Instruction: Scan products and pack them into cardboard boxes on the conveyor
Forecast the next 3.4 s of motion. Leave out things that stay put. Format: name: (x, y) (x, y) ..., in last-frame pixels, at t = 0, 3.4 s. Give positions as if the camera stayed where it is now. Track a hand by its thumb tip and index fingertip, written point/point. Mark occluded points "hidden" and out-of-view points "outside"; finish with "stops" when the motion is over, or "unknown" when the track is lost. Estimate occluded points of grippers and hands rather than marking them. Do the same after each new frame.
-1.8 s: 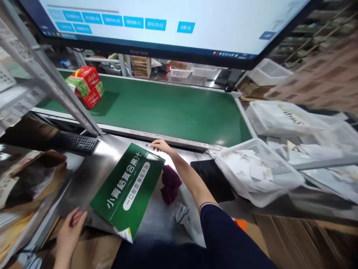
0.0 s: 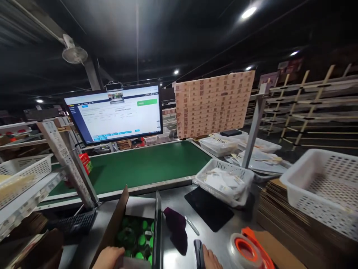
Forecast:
green cardboard juice box: (134, 235) (130, 246)
gray handheld barcode scanner: (199, 253) outside
left hand: (123, 268)/(122, 260) (135, 229)/(132, 231)
right hand: outside/(197, 251) outside/(207, 266)

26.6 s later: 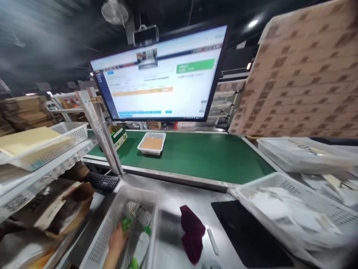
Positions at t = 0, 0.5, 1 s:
green and white product pack: (140, 249) (144, 237) (136, 208)
left hand: (127, 229)/(126, 220) (145, 242)/(142, 236) (136, 195)/(138, 197)

